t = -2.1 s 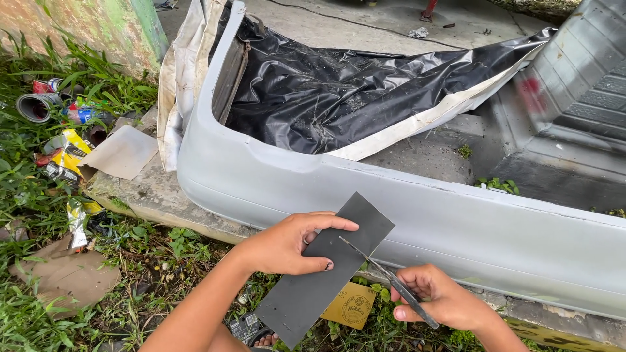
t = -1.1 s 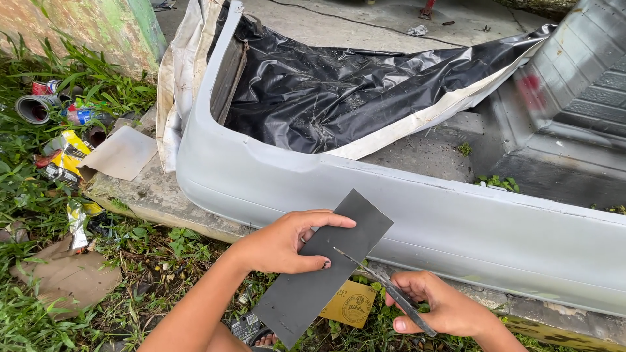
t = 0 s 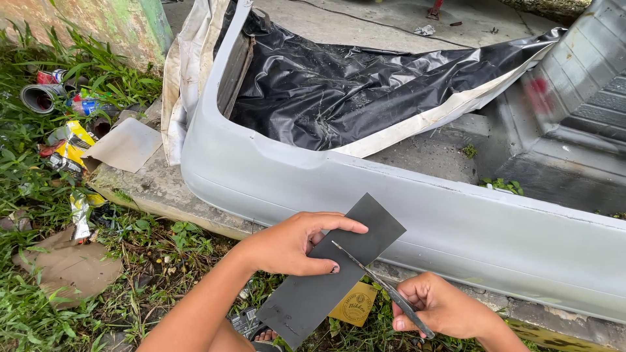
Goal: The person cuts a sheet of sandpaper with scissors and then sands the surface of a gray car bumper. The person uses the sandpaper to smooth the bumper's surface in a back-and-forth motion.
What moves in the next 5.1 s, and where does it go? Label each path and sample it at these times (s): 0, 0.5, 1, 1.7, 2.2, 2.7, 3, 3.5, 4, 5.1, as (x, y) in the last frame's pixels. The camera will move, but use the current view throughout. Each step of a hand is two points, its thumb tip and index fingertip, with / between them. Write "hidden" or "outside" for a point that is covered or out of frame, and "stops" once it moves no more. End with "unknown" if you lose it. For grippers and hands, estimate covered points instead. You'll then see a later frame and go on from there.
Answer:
black-handled scissors: (388, 288) (389, 288) (390, 291) (391, 299) (385, 291) (347, 301) hidden hidden hidden hidden
small dark sandpaper square: (372, 225) (372, 228) (384, 243) (389, 247) (328, 234) (326, 226) (329, 242) (355, 255) outside (504, 197)
dark sandpaper strip: (308, 291) (311, 294) (323, 311) (321, 312) (271, 319) (271, 319) (271, 319) (271, 319) (271, 319) hidden
yellow-backed printed sandpaper sheet: (353, 303) (353, 303) (353, 303) (353, 303) (353, 303) (353, 303) (321, 299) (331, 322) (331, 322) hidden
left hand: (338, 266)/(368, 232) (337, 268)/(368, 234) (347, 282)/(382, 251) (351, 295)/(378, 256) (317, 249)/(328, 236) (313, 229)/(327, 200) (324, 233)/(335, 226) (351, 247)/(360, 243) (400, 270)/(412, 251) (394, 180)/(390, 163)
right hand: (390, 324)/(404, 322) (390, 323)/(410, 324) (387, 323)/(408, 324) (392, 333)/(410, 333) (391, 317)/(423, 307) (370, 310)/(369, 311) (369, 319)/(368, 324) (363, 272)/(352, 249) outside (480, 209)/(491, 185)

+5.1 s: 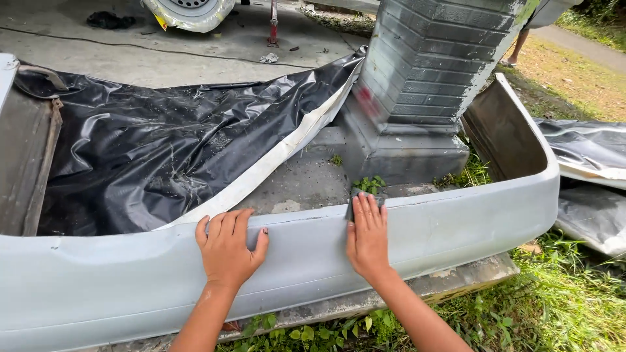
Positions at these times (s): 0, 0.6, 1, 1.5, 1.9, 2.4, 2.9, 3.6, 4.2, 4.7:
small dark sandpaper square: (364, 207) (347, 211) (346, 211) (390, 201) (378, 196) (392, 200) (370, 200) (376, 196) (331, 210) (280, 224)
left hand: (262, 230)/(252, 213) (260, 227)/(249, 214) (261, 227)/(248, 214) (260, 228)/(248, 213) (261, 226)/(248, 212) (261, 227)/(248, 214) (262, 230)/(250, 213) (262, 231)/(249, 213) (260, 229)/(246, 213) (254, 249)/(244, 213)
right hand: (350, 225)/(351, 200) (342, 225)/(341, 203) (344, 225)/(340, 204) (371, 212)/(371, 194) (364, 207)/(362, 192) (375, 211)/(373, 194) (362, 214)/(361, 197) (367, 212)/(364, 195) (324, 224)/(323, 201) (279, 241)/(275, 215)

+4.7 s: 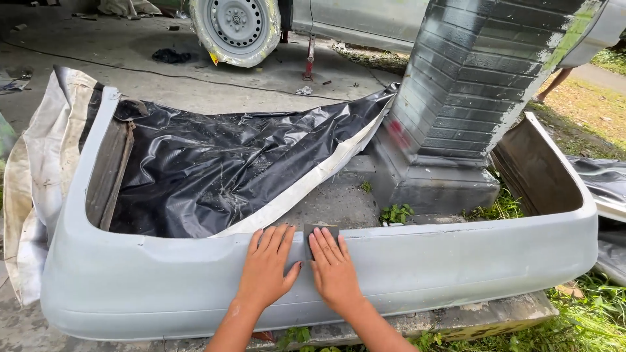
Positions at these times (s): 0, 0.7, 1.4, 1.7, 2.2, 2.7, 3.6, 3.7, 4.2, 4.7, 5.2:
small dark sandpaper square: (322, 241) (335, 255) (341, 234) (339, 237) (337, 243) (332, 237) (375, 240) (337, 240) (359, 238) (375, 235) (315, 239)
left hand: (299, 261)/(293, 228) (314, 263)/(331, 232) (346, 249)/(349, 229) (341, 253)/(350, 232) (343, 256)/(347, 234) (339, 254)/(344, 232) (371, 255)/(377, 233) (341, 259)/(350, 237) (357, 255)/(362, 232) (374, 253)/(379, 229) (309, 258)/(328, 235)
right hand: (320, 257)/(318, 232) (336, 273)/(331, 240) (414, 221)/(417, 236) (415, 223)/(419, 237) (414, 223)/(419, 236) (416, 224)/(420, 236) stops

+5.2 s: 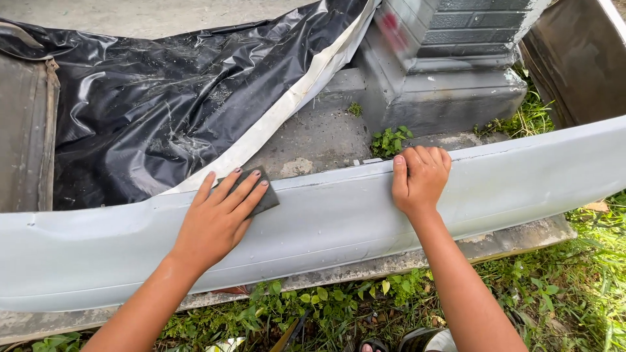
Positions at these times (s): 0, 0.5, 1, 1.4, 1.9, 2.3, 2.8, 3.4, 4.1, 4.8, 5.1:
small dark sandpaper square: (257, 193) (271, 192) (357, 176) (218, 191) (215, 191) (338, 179) (228, 200) (303, 187) (329, 183) (344, 184) (184, 198)
left hand: (254, 216)/(272, 186) (264, 213)/(281, 183) (353, 193)/(358, 165) (226, 210)/(232, 182) (216, 211)/(224, 185) (341, 199)/(343, 170) (227, 217)/(243, 193) (294, 205)/(311, 177) (325, 207)/(336, 177) (338, 208)/(344, 175) (196, 222)/(199, 191)
right hand: (399, 159)/(400, 166) (398, 164)/(398, 163) (399, 161)/(398, 162) (398, 164)/(402, 147) (338, 191)/(349, 152) (441, 157)/(442, 145) (441, 158)/(441, 150) (439, 160)/(441, 150) (442, 161)/(442, 151) stops

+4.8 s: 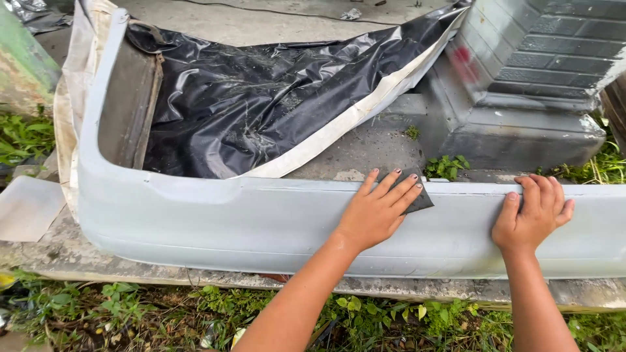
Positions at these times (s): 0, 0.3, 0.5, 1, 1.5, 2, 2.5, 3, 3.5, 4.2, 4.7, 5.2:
small dark sandpaper square: (412, 195) (269, 181) (295, 175) (260, 184) (346, 184) (374, 181) (258, 179) (277, 185) (356, 188) (314, 189) (224, 197) (329, 197)
left hand: (402, 216)/(414, 186) (274, 204)/(283, 177) (304, 197)/(309, 171) (269, 205)/(273, 176) (343, 204)/(347, 175) (370, 200)/(373, 173) (270, 198)/(274, 174) (284, 209)/(290, 181) (355, 204)/(361, 177) (313, 211)/(321, 184) (227, 218)/(241, 193) (329, 220)/(345, 195)

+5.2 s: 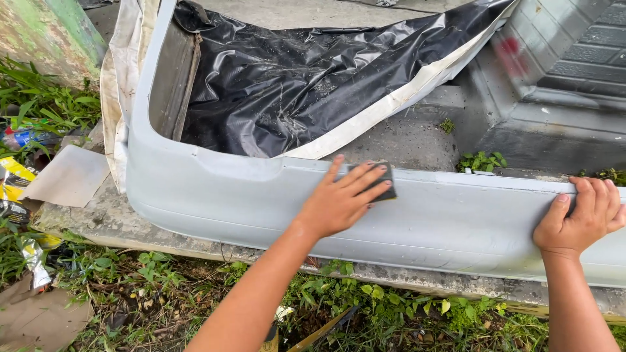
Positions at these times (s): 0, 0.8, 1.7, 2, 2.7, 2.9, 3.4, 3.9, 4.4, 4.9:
small dark sandpaper square: (375, 182) (262, 163) outside outside (567, 340) (575, 331) (473, 187) (436, 182) (425, 169) (369, 165)
left hand: (372, 204)/(391, 181) (269, 184)/(279, 159) (443, 267)/(446, 253) (406, 232)/(408, 224) (420, 205)/(408, 167) (450, 212)/(441, 169) (377, 202)/(379, 171) (335, 189)/(329, 156) (330, 192)/(329, 157) (327, 193)/(319, 151)
right hand: (566, 195)/(573, 180) (564, 195)/(570, 180) outside unknown

